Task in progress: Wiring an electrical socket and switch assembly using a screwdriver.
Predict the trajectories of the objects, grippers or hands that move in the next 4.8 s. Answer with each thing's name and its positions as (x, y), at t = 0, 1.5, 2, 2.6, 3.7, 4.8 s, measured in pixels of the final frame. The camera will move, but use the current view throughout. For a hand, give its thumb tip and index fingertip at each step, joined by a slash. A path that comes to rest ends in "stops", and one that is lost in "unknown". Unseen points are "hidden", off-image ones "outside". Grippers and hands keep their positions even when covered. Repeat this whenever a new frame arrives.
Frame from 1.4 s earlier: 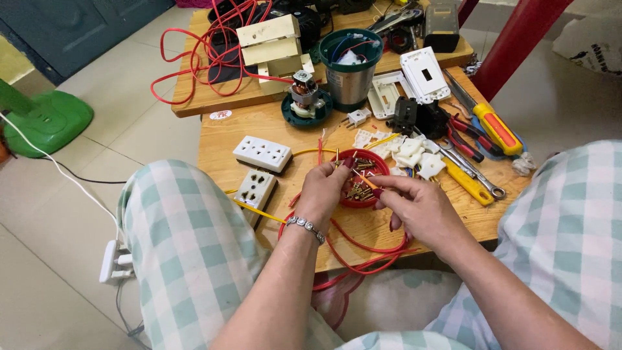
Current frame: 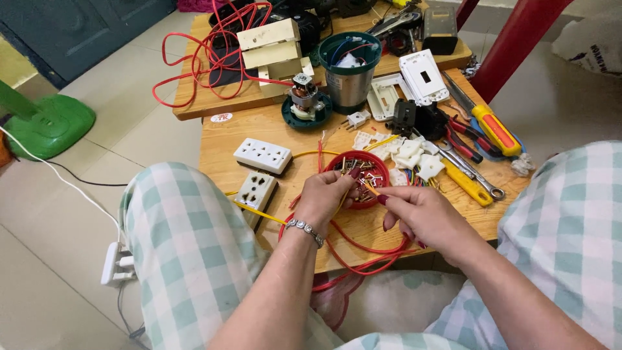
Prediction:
small orange screwdriver: (373, 191) (381, 190) stops
left hand: (354, 179)/(353, 185) (354, 170)/(354, 176) stops

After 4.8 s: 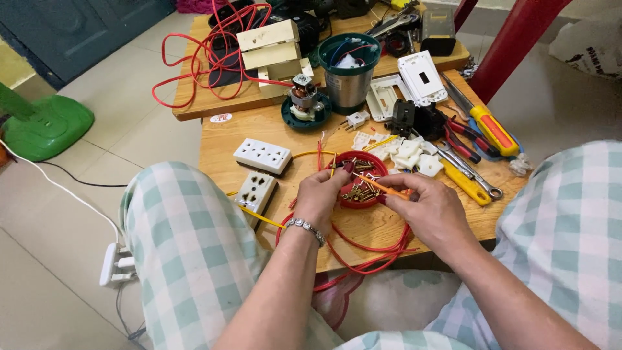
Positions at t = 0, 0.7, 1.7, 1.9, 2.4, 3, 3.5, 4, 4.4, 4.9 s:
small orange screwdriver: (382, 188) (384, 183) (385, 188) (383, 188) (384, 187) (373, 181) stops
right hand: (392, 204)/(382, 186) (394, 200)/(384, 182) (394, 203)/(384, 184) (391, 203)/(383, 186) (393, 202)/(385, 184) (392, 196)/(381, 187) (388, 199)/(381, 200) (390, 200)/(381, 204) (388, 201)/(381, 198) (390, 199)/(383, 197)

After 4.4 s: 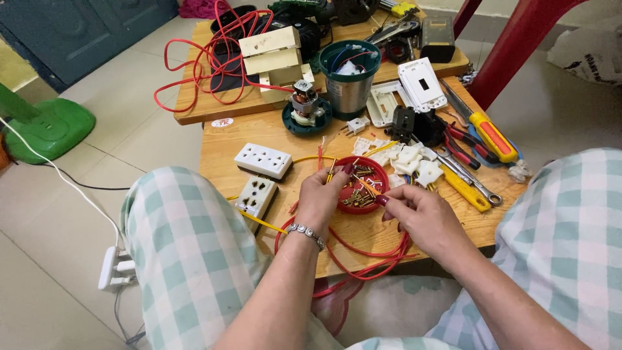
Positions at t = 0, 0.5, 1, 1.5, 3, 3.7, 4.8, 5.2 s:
small orange screwdriver: (371, 190) (373, 189) (373, 191) (384, 192) (383, 185) (385, 185) (380, 179) (408, 172)
left hand: (353, 174)/(355, 174) (352, 176)/(355, 175) (354, 177)/(356, 175) (354, 176)/(357, 178) (333, 179)/(331, 176) (347, 185)/(345, 173) (347, 173)/(348, 171) (380, 198)/(385, 187)
right hand: (388, 208)/(382, 205) (391, 207)/(384, 204) (390, 209)/(383, 203) (391, 207)/(385, 192) (395, 200)/(389, 194) (396, 200)/(391, 193) (392, 193)/(384, 193) (398, 181)/(397, 190)

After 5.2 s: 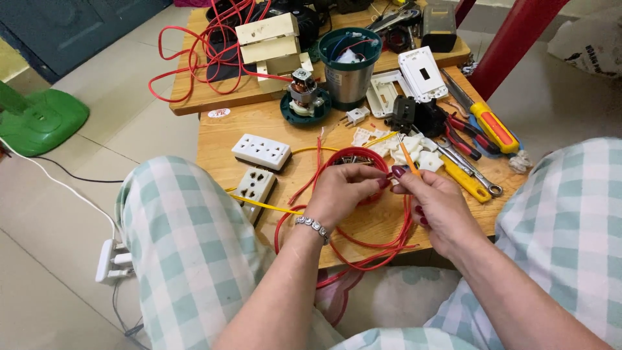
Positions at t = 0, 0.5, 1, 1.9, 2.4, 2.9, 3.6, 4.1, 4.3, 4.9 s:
small orange screwdriver: (409, 161) (407, 163) (408, 162) (376, 170) (372, 171) (374, 172) (377, 177) stops
left hand: (381, 188)/(385, 177) (381, 210)/(385, 198) (380, 188)/(379, 179) (337, 153)/(341, 155) (343, 156)/(345, 160) (350, 159)/(351, 162) (354, 165)/(354, 167) stops
right hand: (399, 171)/(397, 180) (393, 176)/(393, 176) (394, 178)/(393, 178) (394, 190)/(383, 171) (393, 185)/(380, 172) (394, 190)/(382, 170) (392, 194)/(383, 181) (397, 191)/(383, 182) stops

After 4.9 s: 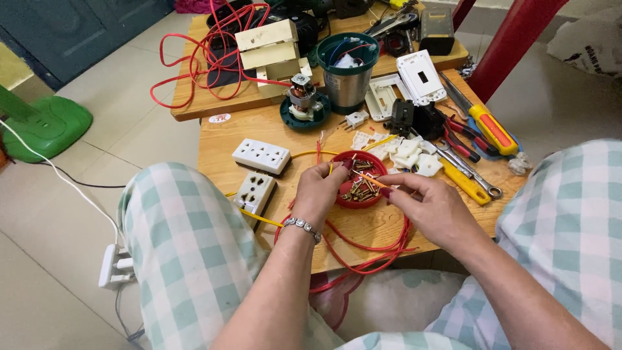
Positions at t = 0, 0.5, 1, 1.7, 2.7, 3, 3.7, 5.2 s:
small orange screwdriver: (378, 183) (388, 185) (390, 185) (382, 185) (376, 186) (379, 183) (381, 184) (395, 175)
left hand: (349, 170)/(352, 171) (353, 172)/(355, 174) (351, 171)/(353, 172) (349, 168)/(350, 166) (354, 170)/(353, 168) (356, 167)/(355, 165) (359, 167)/(358, 164) (341, 180)/(341, 178)
right hand: (395, 199)/(383, 183) (400, 200)/(387, 181) (400, 199)/(388, 182) (386, 201)/(387, 187) (395, 196)/(386, 201) (398, 198)/(389, 201) (401, 195)/(385, 189) (406, 183)/(391, 187)

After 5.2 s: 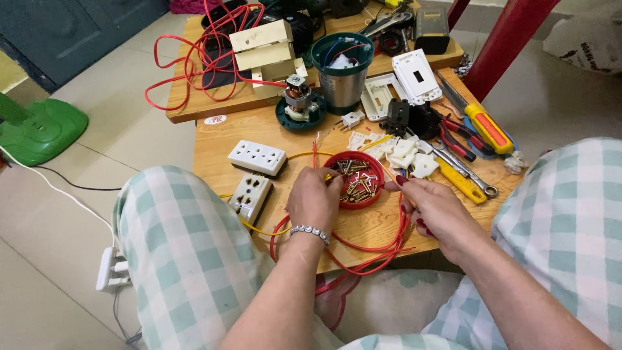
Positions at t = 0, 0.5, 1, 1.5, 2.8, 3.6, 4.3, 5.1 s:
small orange screwdriver: (392, 177) (387, 183) (384, 185) (382, 190) (385, 186) (385, 189) stops
yellow wire: (260, 231) (258, 223) (263, 228) (263, 224) (264, 218) (263, 217) (264, 220) (261, 229)
left hand: (338, 182)/(338, 180) (351, 185)/(353, 179) (348, 196)/(355, 191) (350, 195)/(355, 183) (354, 196)/(364, 189) (348, 195)/(362, 185) (344, 192)/(354, 183) (333, 190)/(340, 182)
right hand: (403, 185)/(388, 189) (398, 193)/(388, 194) (395, 198)/(390, 185) (400, 200)/(394, 193) (396, 194)/(390, 186) (399, 196)/(395, 188) stops

